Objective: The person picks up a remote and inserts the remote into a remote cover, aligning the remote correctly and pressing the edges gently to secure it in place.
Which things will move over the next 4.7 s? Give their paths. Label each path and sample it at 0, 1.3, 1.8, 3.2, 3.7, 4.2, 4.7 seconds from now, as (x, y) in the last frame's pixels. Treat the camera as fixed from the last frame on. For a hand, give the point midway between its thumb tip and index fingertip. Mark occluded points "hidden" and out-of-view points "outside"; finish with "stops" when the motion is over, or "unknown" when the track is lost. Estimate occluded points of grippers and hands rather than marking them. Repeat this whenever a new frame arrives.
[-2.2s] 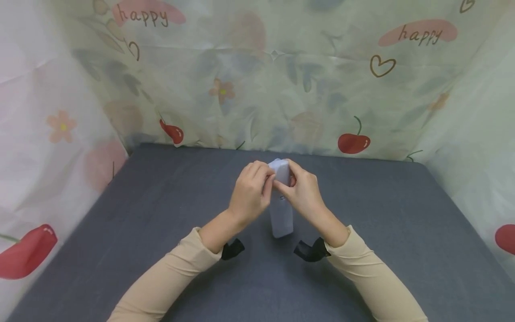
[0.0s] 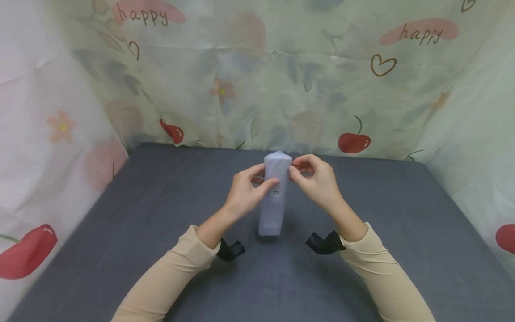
white remote in translucent cover: (274, 195) (279, 194) (279, 194) (278, 201) (277, 198) (276, 196) (282, 173)
left hand: (276, 173) (278, 167) (277, 167) (275, 165) (273, 160) (267, 156) (267, 182)
right hand: (291, 167) (294, 167) (286, 163) (285, 166) (282, 166) (278, 180) (284, 176)

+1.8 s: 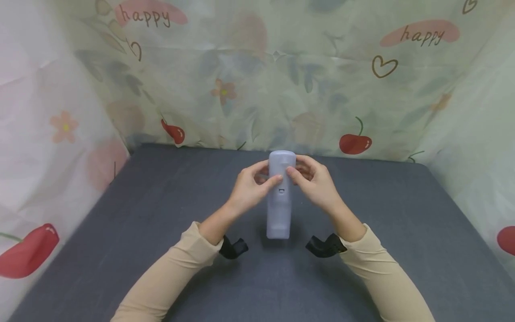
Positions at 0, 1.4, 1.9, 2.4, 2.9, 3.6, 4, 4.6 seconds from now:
white remote in translucent cover: (280, 195) (279, 202) (278, 199) (277, 196) (283, 174) (277, 182) (276, 181) (276, 185)
left hand: (278, 167) (276, 165) (274, 161) (268, 156) (268, 182) (267, 178) (268, 179) (267, 183)
right hand: (287, 164) (286, 167) (283, 167) (279, 181) (286, 177) (282, 190) (287, 178) (283, 182)

